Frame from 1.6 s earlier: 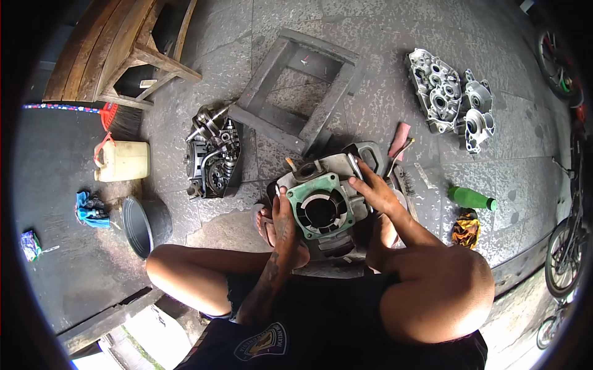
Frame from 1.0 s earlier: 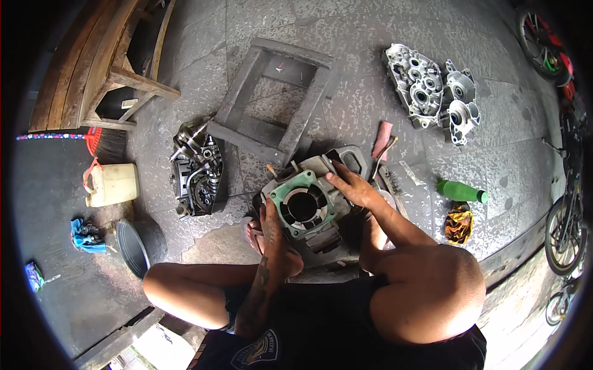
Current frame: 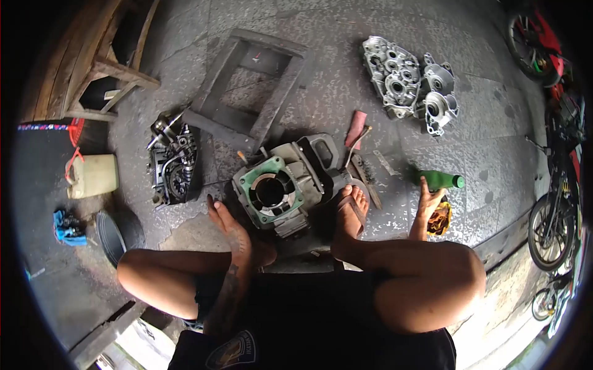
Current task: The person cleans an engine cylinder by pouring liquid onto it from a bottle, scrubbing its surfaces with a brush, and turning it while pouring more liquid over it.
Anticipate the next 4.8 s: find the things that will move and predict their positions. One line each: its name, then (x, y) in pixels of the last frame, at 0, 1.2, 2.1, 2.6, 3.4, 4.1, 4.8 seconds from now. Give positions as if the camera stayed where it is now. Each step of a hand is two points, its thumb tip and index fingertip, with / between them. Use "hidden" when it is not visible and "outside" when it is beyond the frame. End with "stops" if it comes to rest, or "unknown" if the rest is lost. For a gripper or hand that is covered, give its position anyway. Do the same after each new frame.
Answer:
green plastic bottle: (439, 180) (215, 255) (209, 246) (211, 237) (181, 207) (180, 162) (203, 183)
left hand: (219, 204)/(212, 197) (269, 206)/(307, 202) (263, 208)/(303, 211) (264, 203)/(305, 209) (301, 219)/(326, 220) (333, 227)/(331, 216) (341, 225)/(339, 209)
right hand: (423, 178)/(443, 177) (303, 273)/(310, 206) (274, 254)/(336, 195) (274, 244)/(337, 186) (239, 207)/(240, 166) (230, 174)/(230, 136) (243, 200)/(286, 128)

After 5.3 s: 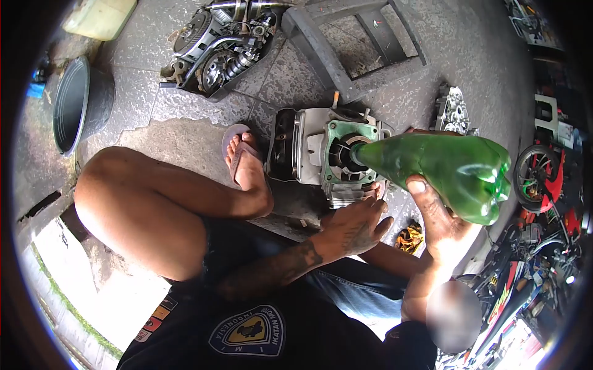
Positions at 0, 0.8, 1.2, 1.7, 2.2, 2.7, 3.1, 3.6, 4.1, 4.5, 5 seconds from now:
green plastic bottle: (440, 169) (416, 175) (448, 173) (448, 175) (436, 169) (450, 162) (449, 166) (453, 180) (441, 189) (461, 197) (469, 202)
left hand: (385, 221)/(387, 198) (382, 223)/(379, 195) (378, 218)/(381, 195) (383, 215)/(377, 204) (381, 216)/(379, 198) (379, 215)/(382, 193) (380, 215)/(381, 191) (383, 216)/(380, 193) (382, 215)/(379, 191) (382, 207)/(381, 200) (326, 138)/(322, 125)
right hand: (405, 182)/(439, 152) (384, 191)/(415, 158) (422, 183)/(452, 149) (413, 186)/(440, 157) (407, 186)/(426, 159) (435, 169)/(452, 150) (433, 174)/(451, 157) (435, 191)/(460, 164) (423, 200)/(455, 170) (444, 206)/(471, 179) (462, 202)/(466, 192)

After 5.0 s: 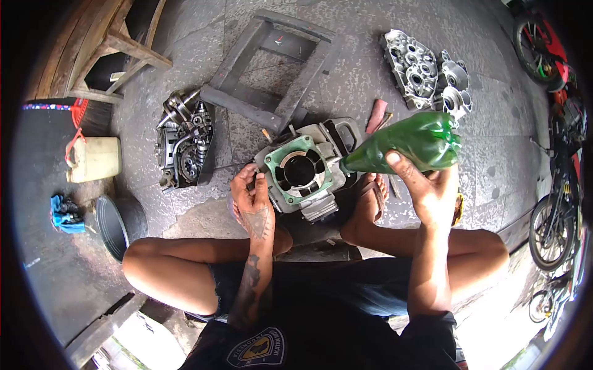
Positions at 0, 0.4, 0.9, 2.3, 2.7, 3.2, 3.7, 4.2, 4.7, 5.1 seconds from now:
finned engine cylinder with green gasket: (301, 171) (300, 171) (300, 171) (300, 173) (306, 174) (303, 176) (301, 175) (313, 171) (317, 164) (311, 169)
green plastic bottle: (408, 145) (408, 135) (400, 117) (328, 115) (231, 109) (210, 143) (195, 155) (206, 173) (269, 218) (344, 201)
left hand: (261, 175)/(256, 166) (267, 172)/(253, 163) (268, 170)/(255, 162) (255, 167)/(252, 160) (250, 173)/(251, 164) (248, 186)/(245, 175) (257, 186)/(249, 173) (257, 178)/(262, 171) (259, 176)/(273, 177) (257, 172)/(270, 173)
right hand: (391, 154)/(401, 136) (391, 142)/(400, 129) (387, 123)/(395, 112) (320, 128)/(339, 93) (221, 129)/(234, 111) (204, 163)/(213, 137) (190, 175)/(198, 147) (203, 194)/(208, 164) (263, 240)/(266, 194) (335, 220)/(364, 169)

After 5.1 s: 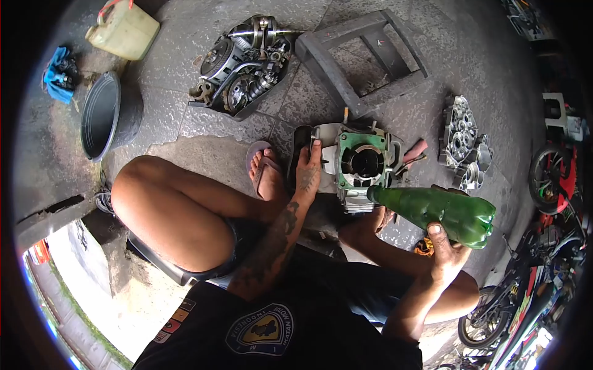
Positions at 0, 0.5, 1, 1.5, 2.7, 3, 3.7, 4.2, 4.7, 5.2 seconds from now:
green plastic bottle: (435, 212) (468, 192) (462, 204) (459, 202) (461, 187) (462, 199) (430, 156) (385, 134) (389, 168) (437, 192)
left hand: (317, 141)/(318, 147) (327, 140)/(311, 137) (326, 140)/(309, 139) (323, 138)/(309, 138) (323, 139)/(311, 138) (324, 139)/(312, 137) (326, 139)/(311, 137) (330, 142)/(315, 139) (275, 146)/(263, 143) (259, 139)/(258, 137)
right hand: (427, 223)/(455, 197) (463, 193)/(474, 183) (453, 205)/(458, 200) (451, 205)/(456, 200) (448, 187)/(459, 182) (454, 200)/(465, 191) (412, 172)/(429, 133) (364, 154)/(378, 125) (366, 181)/(396, 145) (421, 201)/(446, 177)

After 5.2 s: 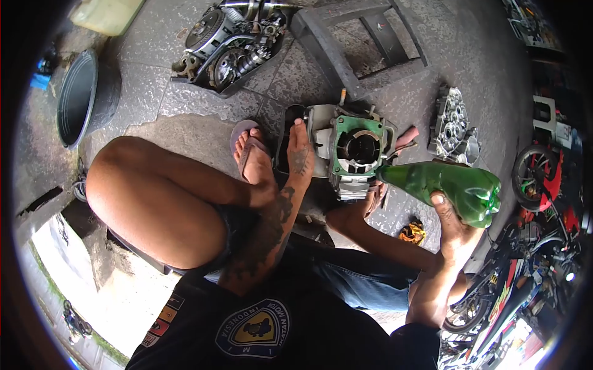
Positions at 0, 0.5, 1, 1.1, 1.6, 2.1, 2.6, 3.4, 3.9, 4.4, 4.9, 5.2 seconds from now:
finned engine cylinder with green gasket: (352, 150) (345, 147) (346, 147) (342, 145) (344, 147) (341, 147) (346, 149) (404, 179) (395, 174) (394, 171) (386, 169) (376, 167)
green plastic bottle: (443, 188) (443, 210) (447, 206) (445, 205) (465, 171) (461, 146) (450, 159) (486, 199) (487, 209) (492, 214) (442, 173) (412, 158)
left hand: (249, 119)/(245, 116) (316, 119)/(305, 119) (346, 135)/(303, 119) (341, 132)/(300, 118) (342, 134)/(301, 117) (334, 133)/(304, 109) (347, 146)/(313, 105) (365, 198)/(437, 160) (354, 188)/(429, 160) (352, 188)/(429, 150) (340, 179)/(426, 149) (332, 181)/(411, 147)
right hand: (428, 196)/(452, 173) (442, 209)/(446, 203) (441, 205)/(442, 201) (439, 203)/(439, 200) (470, 172)/(469, 167) (464, 147)/(463, 142) (462, 161)/(452, 154) (499, 210)/(496, 194) (495, 221)/(499, 209) (502, 231)/(506, 213) (466, 182)/(450, 171) (437, 164)/(420, 158)

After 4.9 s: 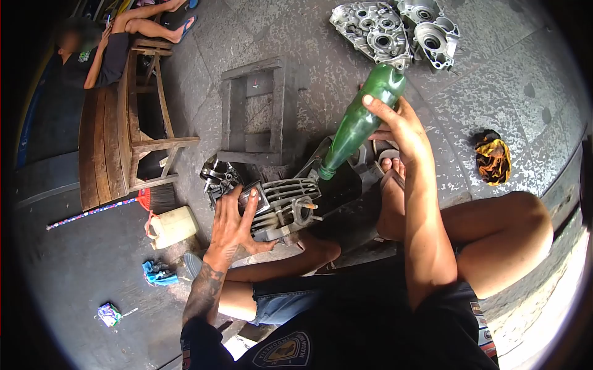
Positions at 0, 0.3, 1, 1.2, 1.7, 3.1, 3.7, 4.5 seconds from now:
finned engine cylinder with green gasket: (279, 210) (281, 212) (277, 211) (277, 210) (276, 211) (265, 216) (274, 212) (301, 195)
green plastic bottle: (365, 116) (377, 115) (329, 106) (329, 104) (340, 88) (351, 75) stops
small paintbrush: hidden hidden hidden hidden hidden (318, 183) (330, 158) (341, 167)
left hand: (269, 240)/(253, 187) (272, 242)/(257, 192) (270, 243)/(253, 193) (271, 243)/(253, 194) (269, 246)/(251, 196) (262, 248)/(238, 203) (271, 242)/(252, 191) (299, 221)/(281, 169)
right hand: (368, 96)/(373, 97) (393, 90)/(385, 103) (335, 86)/(332, 99) (338, 86)/(334, 98) (349, 75)/(347, 84) (318, 195)/(315, 190) (327, 165)/(327, 155) (334, 168)/(335, 165)

